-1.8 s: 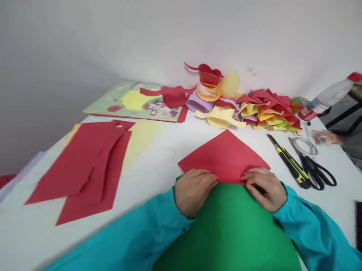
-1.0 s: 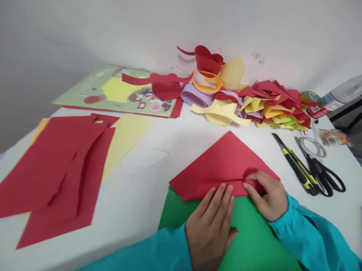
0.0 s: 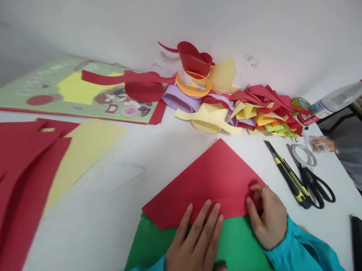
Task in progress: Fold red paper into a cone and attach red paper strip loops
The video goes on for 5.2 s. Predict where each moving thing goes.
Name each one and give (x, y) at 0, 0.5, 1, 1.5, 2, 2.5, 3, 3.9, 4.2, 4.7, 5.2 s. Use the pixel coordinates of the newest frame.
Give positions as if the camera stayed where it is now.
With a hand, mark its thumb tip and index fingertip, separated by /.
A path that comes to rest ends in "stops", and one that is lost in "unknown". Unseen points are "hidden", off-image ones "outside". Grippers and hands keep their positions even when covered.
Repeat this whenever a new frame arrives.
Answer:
red paper sheet folded to a point: (212, 187) (212, 188) (219, 182) (214, 186) (214, 187) (214, 186) (218, 184) (216, 186) (218, 187) (219, 188) (218, 190)
left hand: (231, 259)/(225, 218) (230, 262)/(225, 219) (216, 242)/(224, 220) (231, 261)/(225, 217) (230, 257)/(225, 219) (232, 255)/(225, 217) (235, 270)/(226, 219) (232, 262)/(227, 220) (215, 255)/(206, 221) (189, 247)/(159, 237) (218, 242)/(220, 223)
right hand: (251, 200)/(251, 190) (249, 199)/(249, 192) (241, 225)/(228, 211) (239, 229)/(227, 215) (237, 228)/(229, 212) (240, 228)/(229, 213) (238, 231)/(228, 216) (229, 233)/(227, 215) (231, 231)/(228, 213) (231, 230)/(228, 214) (230, 228)/(228, 216)

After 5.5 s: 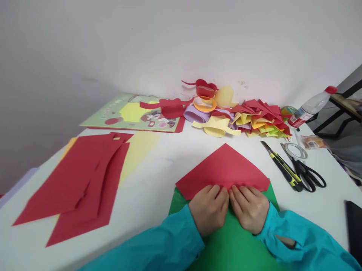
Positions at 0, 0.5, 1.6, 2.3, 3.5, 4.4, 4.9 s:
red paper sheet folded to a point: (223, 172) (214, 169) (222, 160) (228, 164) (214, 163) (202, 166) (215, 171)
left hand: (227, 200)/(230, 194) (217, 193)/(221, 190) (226, 185)/(230, 180) (203, 187)/(208, 182) (213, 182)/(217, 177) (218, 184)/(222, 181) (228, 205)/(227, 192)
right hand: (235, 201)/(228, 192) (242, 189)/(241, 185) (235, 186)/(228, 182) (235, 187)/(229, 183) (235, 188)/(231, 182) (251, 180)/(246, 174) (237, 196)/(236, 194)

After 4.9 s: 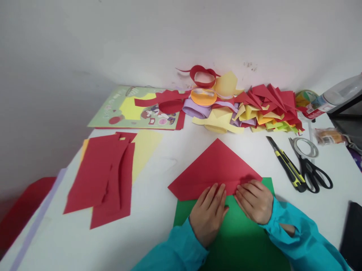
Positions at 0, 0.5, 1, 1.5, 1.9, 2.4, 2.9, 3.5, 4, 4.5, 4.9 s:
red paper sheet folded to a point: (217, 171) (225, 155) (224, 156) (224, 156) (226, 156) (225, 156) (225, 157) (225, 156) stops
left hand: (227, 205)/(227, 192) (237, 197)/(235, 177) (233, 194)/(234, 175) (231, 193)/(235, 177) (231, 196)/(228, 174) (232, 198)/(224, 176) (231, 197)/(224, 172) (232, 197)/(219, 170) (234, 201)/(226, 176) (234, 201)/(227, 175) (233, 198)/(218, 175)
right hand: (236, 196)/(236, 195) (237, 183)/(234, 176) (237, 181)/(233, 178) (238, 180)/(233, 172) (234, 182)/(232, 173) (234, 182)/(232, 174) (229, 190)/(226, 178) (232, 187)/(231, 179) (234, 185)/(232, 175) (230, 187)/(228, 176) (237, 184)/(234, 178)

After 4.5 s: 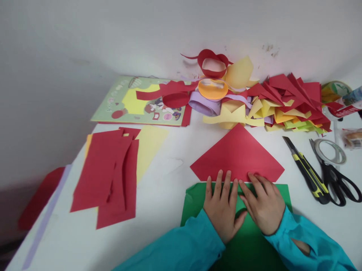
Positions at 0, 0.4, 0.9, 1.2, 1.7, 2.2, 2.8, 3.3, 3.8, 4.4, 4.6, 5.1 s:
red paper sheet folded to a point: (238, 156) (238, 155) (237, 156) (237, 156) (237, 156) (238, 156) (236, 159) (237, 162) (242, 163) (250, 160) (253, 160) (243, 163)
left hand: (246, 210)/(239, 180) (244, 206)/(228, 179) (228, 196)/(212, 178) (229, 197)/(213, 178) (226, 194)/(210, 177) (229, 184)/(233, 178) (236, 187)/(240, 181) (238, 190)/(242, 187) (233, 186)/(237, 186) (220, 178)/(225, 176) (217, 175)/(222, 173) (228, 185)/(233, 181)
right hand: (242, 193)/(239, 181) (250, 191)/(246, 183) (262, 188)/(260, 183) (268, 188)/(267, 182) (268, 185)/(267, 183) (246, 182)/(243, 178) (247, 187)/(240, 183) (245, 191)/(241, 188) (251, 189)/(247, 188) (260, 184)/(256, 181) (262, 184)/(258, 181) (254, 189)/(248, 186)

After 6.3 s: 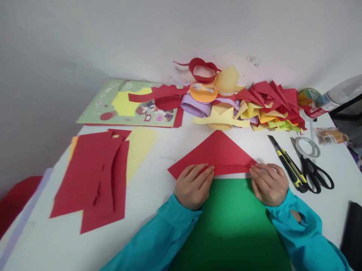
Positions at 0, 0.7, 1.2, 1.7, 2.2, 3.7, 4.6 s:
red paper sheet folded to a point: (215, 156) (216, 157) (229, 161) stops
left hand: (211, 177)/(219, 173) (215, 178)/(220, 175) (222, 183)/(223, 180) (213, 175)/(215, 174) (211, 177)/(216, 167) (232, 197)/(227, 177) (233, 201)/(228, 178)
right hand: (253, 176)/(249, 172) (251, 176)/(248, 169) (242, 183)/(239, 181) (242, 174)/(242, 178) (239, 171)/(244, 177) stops

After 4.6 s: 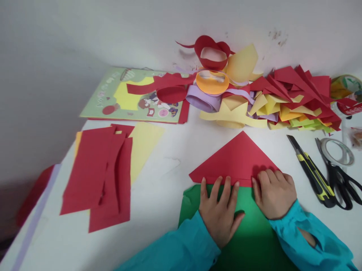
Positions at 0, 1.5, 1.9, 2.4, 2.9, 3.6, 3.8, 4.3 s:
left hand: (245, 211)/(239, 184) (247, 208)/(247, 184) (245, 205)/(246, 184) (248, 208)/(250, 184) stops
right hand: (254, 178)/(259, 182) (275, 179)/(283, 186) (279, 182)/(282, 186) (277, 180)/(276, 176) (262, 200)/(254, 183) (261, 203)/(256, 185) (261, 204)/(255, 184) (269, 203)/(256, 184)

